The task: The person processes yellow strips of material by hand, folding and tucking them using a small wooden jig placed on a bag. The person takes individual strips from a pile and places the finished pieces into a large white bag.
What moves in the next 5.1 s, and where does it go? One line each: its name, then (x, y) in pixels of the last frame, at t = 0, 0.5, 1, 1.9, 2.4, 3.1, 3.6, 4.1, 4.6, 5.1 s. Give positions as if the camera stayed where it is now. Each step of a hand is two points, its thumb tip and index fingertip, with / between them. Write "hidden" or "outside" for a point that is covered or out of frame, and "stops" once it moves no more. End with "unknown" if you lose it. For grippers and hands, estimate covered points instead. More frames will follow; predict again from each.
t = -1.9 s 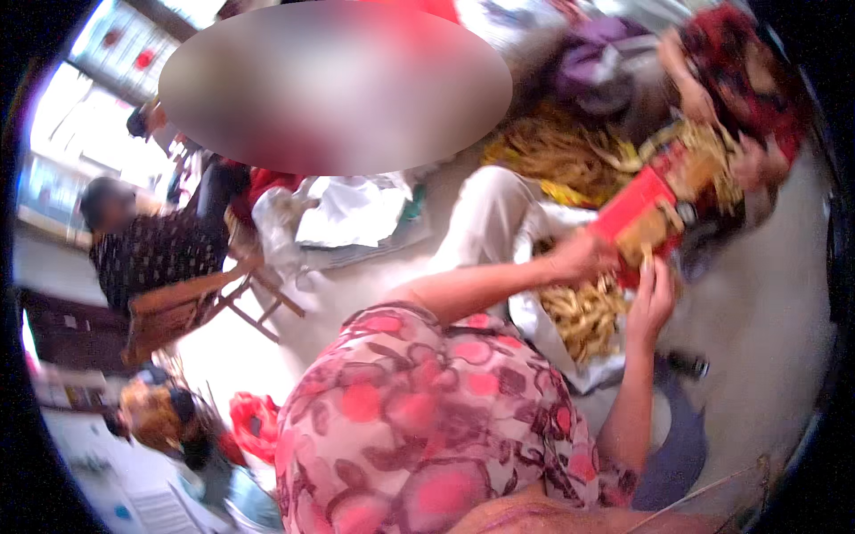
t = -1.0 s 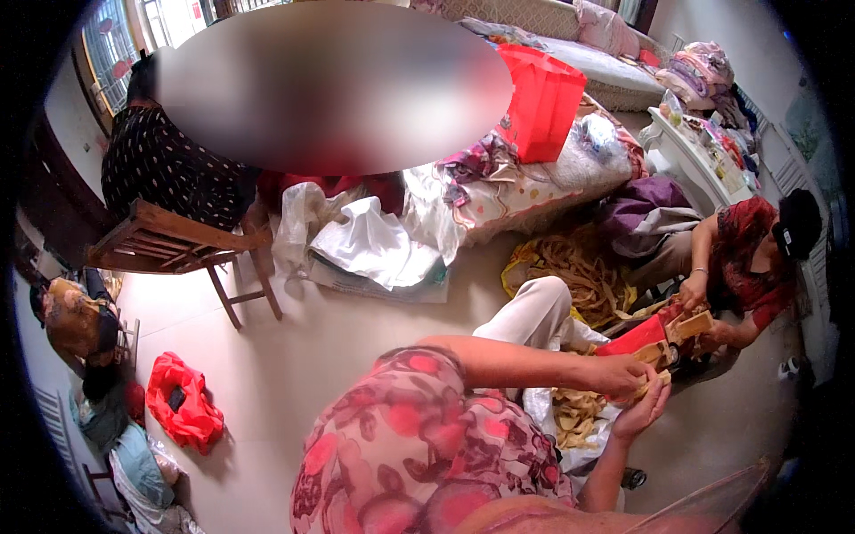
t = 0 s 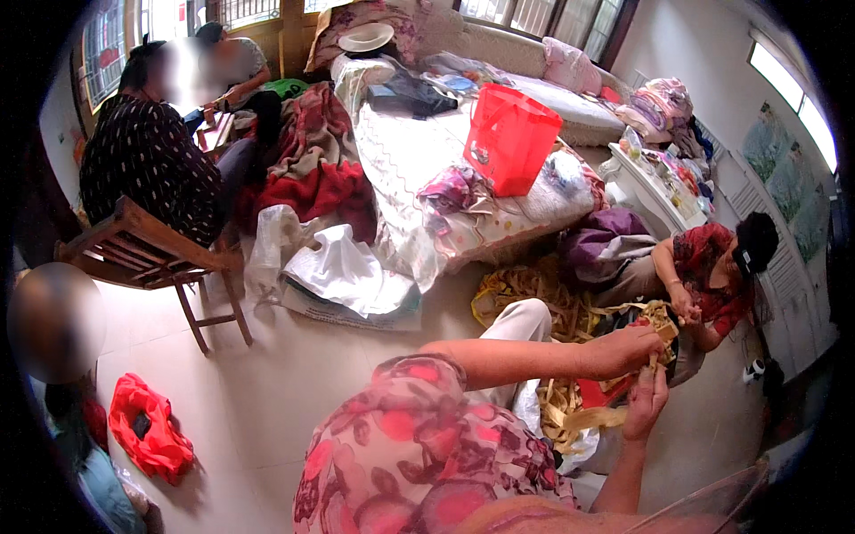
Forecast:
long yellow strip: (644, 376) (642, 378) (620, 375) (599, 386) (592, 385) (600, 389) (592, 393) (610, 379) (602, 386) (574, 380)
left hand: (646, 364)/(657, 351) (639, 373)/(642, 369) (608, 351)/(616, 337) (595, 378)/(601, 378) (592, 374)/(595, 371) (594, 373)/(596, 374) (581, 387)/(596, 386) (603, 370)/(603, 372) (599, 368)/(596, 365) (594, 378)/(588, 400)
right hand: (648, 370)/(641, 361) (644, 384)/(642, 376) (623, 380)/(624, 373) (602, 388)/(598, 385) (592, 389)/(590, 381) (616, 399)/(607, 400) (589, 395)/(585, 399) (614, 388)/(609, 391) (605, 390)/(599, 398) (583, 386)/(592, 384)

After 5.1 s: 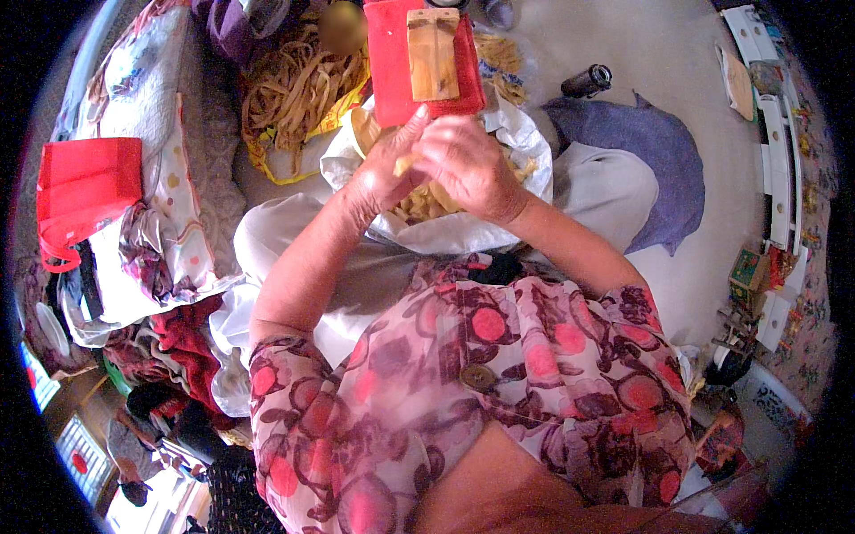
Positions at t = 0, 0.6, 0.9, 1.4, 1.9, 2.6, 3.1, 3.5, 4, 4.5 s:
long yellow strip: (405, 164) (447, 111) (453, 135) (447, 112) (450, 121) (460, 117) (463, 132) (443, 125) (443, 70) (450, 74)
left hand: (420, 111)/(455, 128) (435, 143)/(434, 126) (426, 117)/(437, 91) (433, 119)/(443, 114) (439, 118)/(441, 112) (443, 113)/(449, 110) (452, 144)/(456, 115) (428, 123)/(434, 102) (416, 74)/(419, 65) (416, 82)/(401, 75)
right hand: (423, 163)/(426, 148) (446, 111)/(443, 113) (448, 104)/(454, 104) (449, 128)/(450, 118) (454, 140)/(450, 119) (504, 84)/(476, 115) (464, 131)/(473, 133) (452, 139)/(457, 129) (463, 69)/(466, 76) (464, 72)/(471, 78)

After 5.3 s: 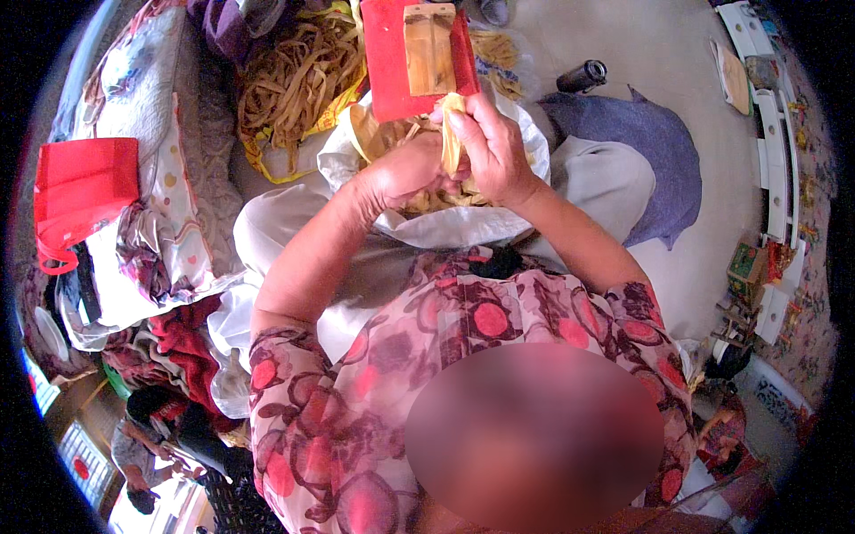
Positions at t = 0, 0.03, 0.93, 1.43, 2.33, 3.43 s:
long yellow strip: (452, 131) (452, 130) (457, 103) (453, 123) (461, 104) (439, 113)
left hand: (463, 160)/(476, 159) (458, 156)/(468, 153) (454, 105)/(452, 92) (451, 115)/(451, 105) (458, 120)/(452, 113) (419, 108)/(424, 89)
right hand: (453, 119)/(456, 116) (454, 117)/(456, 114) (464, 117)/(476, 109) (472, 119)/(457, 122) (472, 95)/(473, 104) (446, 131)/(453, 147)

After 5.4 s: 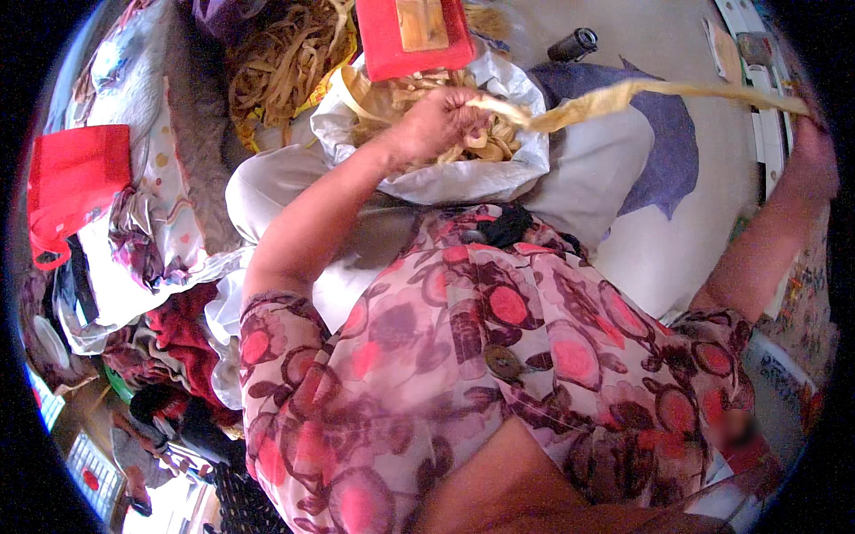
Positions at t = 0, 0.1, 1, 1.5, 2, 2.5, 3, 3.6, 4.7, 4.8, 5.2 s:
long yellow strip: (608, 99) (600, 115) (430, 99) (450, 74) (443, 74) (448, 60) (463, 65) (438, 91) (455, 24) (450, 19) (415, 145)
left hand: (484, 112)/(486, 125) (488, 90)/(502, 110) (445, 87)/(456, 88) (427, 84)/(438, 46) (438, 77)/(444, 67) (439, 69)/(442, 67) (418, 74)/(420, 54) (421, 82)/(428, 60) (415, 52)/(404, 42) (431, 69)/(416, 57) (431, 72)/(446, 83)

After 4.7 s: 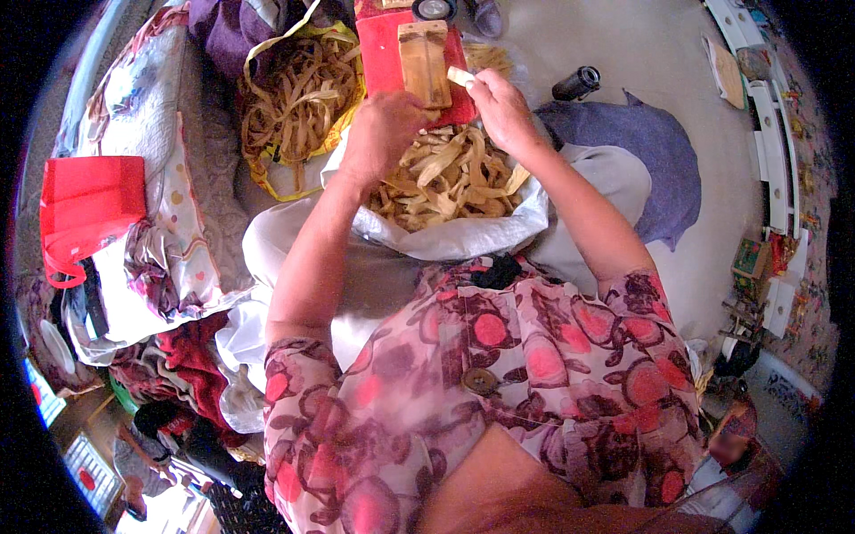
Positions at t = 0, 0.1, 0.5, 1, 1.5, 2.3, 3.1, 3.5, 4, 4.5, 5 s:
long yellow strip: (461, 77) (455, 76) (420, 207) (448, 132) (432, 132) (462, 126) (439, 148) (438, 84) (433, 72) (415, 143) (449, 145)
left hand: (421, 109)/(411, 97) (436, 129)/(422, 114) (436, 131)/(451, 142) (424, 144)/(434, 118) (430, 128)/(435, 115) (434, 130)/(437, 127) (423, 142)/(434, 121) (416, 95)/(421, 88) (408, 75)/(400, 75) (455, 172)/(465, 177) (459, 156)/(469, 166)
right hand: (471, 84)/(475, 86) (466, 91)/(467, 92) (428, 204)/(427, 187) (456, 120)/(446, 125) (445, 142)/(453, 134) (499, 84)/(482, 106) (440, 163)/(452, 171) (458, 85)/(460, 96) (445, 69)/(451, 83) (427, 165)/(429, 152) (442, 148)/(451, 154)

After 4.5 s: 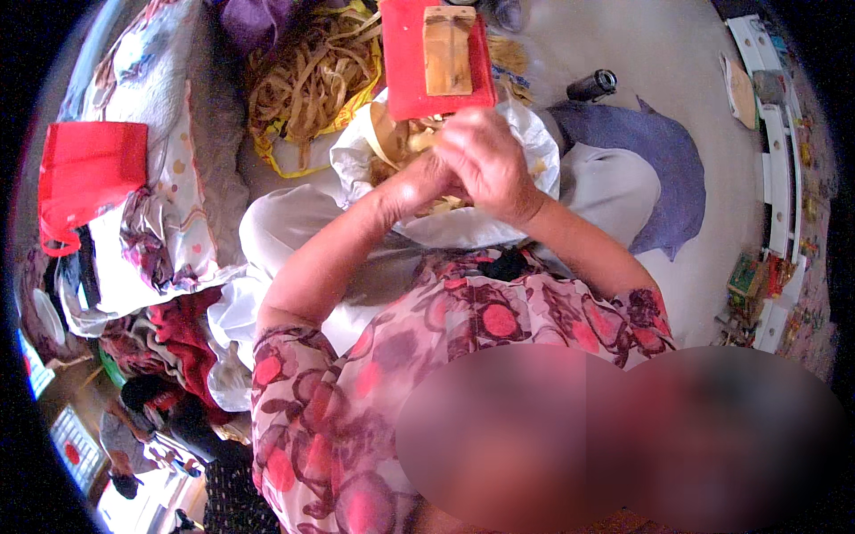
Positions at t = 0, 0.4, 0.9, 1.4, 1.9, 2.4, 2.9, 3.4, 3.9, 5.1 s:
long yellow strip: (434, 127) (468, 132) (484, 132) (471, 89) (460, 90) (472, 116) (472, 112) (461, 143) (456, 82) (432, 172)
left hand: (470, 160)/(480, 166) (475, 145)/(484, 155) (472, 134)/(473, 99) (471, 103)/(471, 90) (446, 97)/(444, 87) (460, 116)/(466, 126) (449, 135)/(441, 104) (449, 144)/(451, 128) (437, 89)/(439, 83) (451, 122)/(472, 130)
right hand: (446, 149)/(449, 136) (462, 134)/(469, 141) (496, 97)/(481, 101) (483, 103)/(478, 90) (477, 88)/(471, 89) (482, 88)/(474, 99) (489, 103)/(490, 109) (460, 155)/(469, 166) (480, 90)/(480, 97) (441, 172)/(436, 162)

